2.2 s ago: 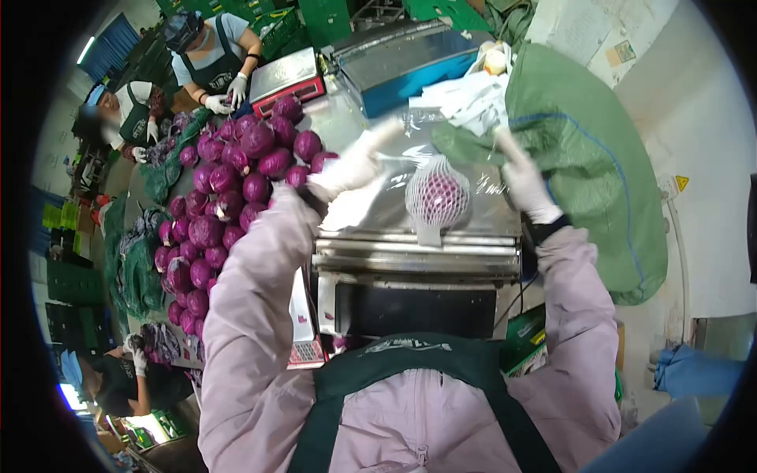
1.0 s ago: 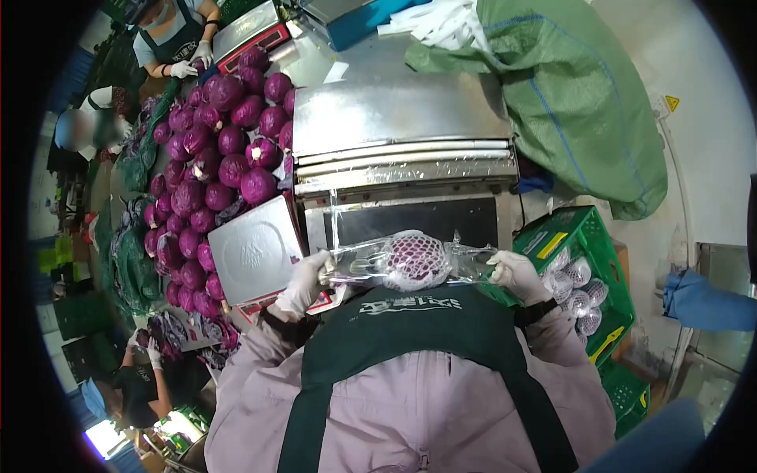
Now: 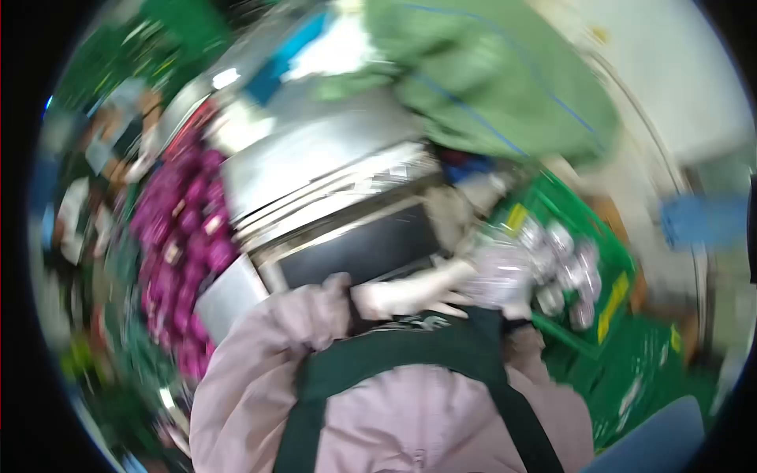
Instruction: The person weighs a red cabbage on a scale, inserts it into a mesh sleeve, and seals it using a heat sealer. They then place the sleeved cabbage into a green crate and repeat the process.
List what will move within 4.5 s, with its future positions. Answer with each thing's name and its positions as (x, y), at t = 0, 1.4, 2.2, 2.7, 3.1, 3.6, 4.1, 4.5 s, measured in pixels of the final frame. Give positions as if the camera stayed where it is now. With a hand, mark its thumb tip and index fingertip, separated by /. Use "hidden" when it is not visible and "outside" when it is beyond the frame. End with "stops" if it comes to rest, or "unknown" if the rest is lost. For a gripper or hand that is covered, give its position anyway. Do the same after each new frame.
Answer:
small red cabbage: (221, 253) (213, 253) (230, 323) (233, 332) stops
white foam mesh sleeve: hidden hidden hidden (175, 286) (259, 282) (260, 334) (240, 321) (227, 354)
left hand: (466, 266)/(478, 276) (206, 246)/(206, 250) (226, 318)/(210, 331) (209, 324)/(193, 314) (215, 341)/(214, 325) (235, 345)/(236, 333) (227, 348)/(232, 343) (230, 362)/(231, 356)
right hand: (497, 265)/(490, 257) (353, 71)/(349, 67) (342, 65)/(348, 60) (209, 295)/(200, 282) (204, 266)/(191, 248) (230, 341)/(220, 335) (225, 340)/(216, 333) (209, 320)/(217, 327)

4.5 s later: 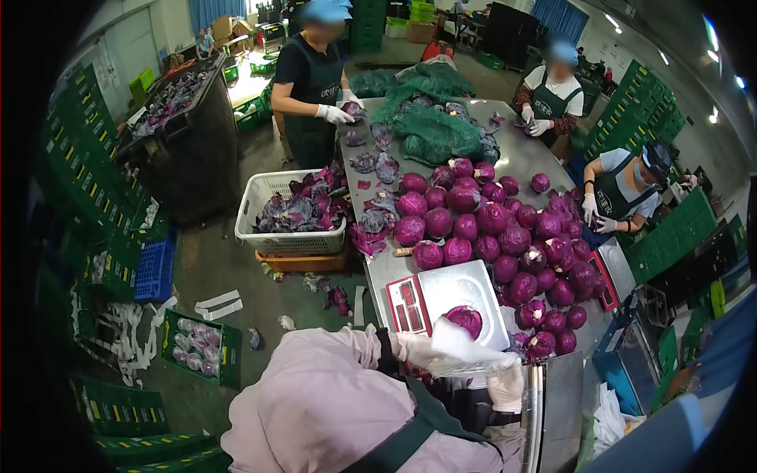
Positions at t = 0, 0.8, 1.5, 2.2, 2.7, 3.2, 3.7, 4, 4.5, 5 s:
small red cabbage: (462, 324) (484, 400) (573, 435) (573, 435) (573, 435) (573, 435) (573, 435) (573, 439) (495, 453) (440, 449)
white foam mesh sleeve: (470, 348) (483, 401) (575, 435) (575, 435) (575, 435) (575, 435) (575, 435) (575, 439) (496, 454) (441, 449)
clear plastic film sheet: hidden hidden (532, 448) (533, 443) (535, 440) (520, 462) (576, 428) (568, 436) (488, 454) (437, 448)
left hand: (466, 355)/(473, 361) (508, 360)/(512, 372) (563, 426)/(573, 417) (539, 403)/(536, 405) (547, 399)/(545, 404) (530, 413)/(531, 420) (576, 407)/(593, 414) (567, 438)/(568, 434) (491, 421)/(478, 428) (437, 434)/(434, 433)
right hand: (515, 360)/(499, 353) (517, 404)/(504, 394) (568, 462)/(571, 457) outside outside outside (574, 458)/(591, 444) (554, 454)/(559, 442) outside (440, 458)/(434, 455)

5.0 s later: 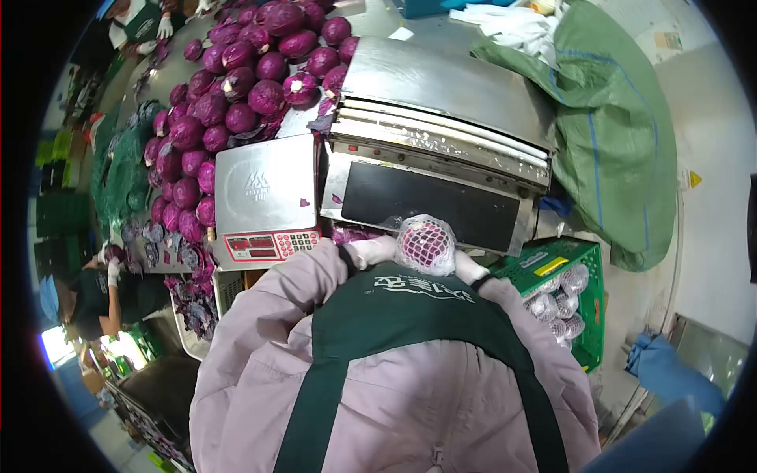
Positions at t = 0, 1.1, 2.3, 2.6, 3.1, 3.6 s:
large red cabbage: (284, 19) (284, 19) (296, 7) (295, 18) (254, 100) (233, 201)
white foam mesh sleeve: hidden hidden hidden hidden (530, 85) (359, 190)
left hand: (404, 243)/(403, 245) (513, 278)/(523, 251) (301, 17)/outside (303, 29)/(294, 1) (272, 112)/(241, 92) (291, 188)/(273, 157)
right hand: (440, 245)/(433, 251) (567, 301)/(566, 286) (501, 49)/(499, 41) (483, 26)/(485, 25) (553, 51)/(558, 42) (338, 191)/(322, 154)

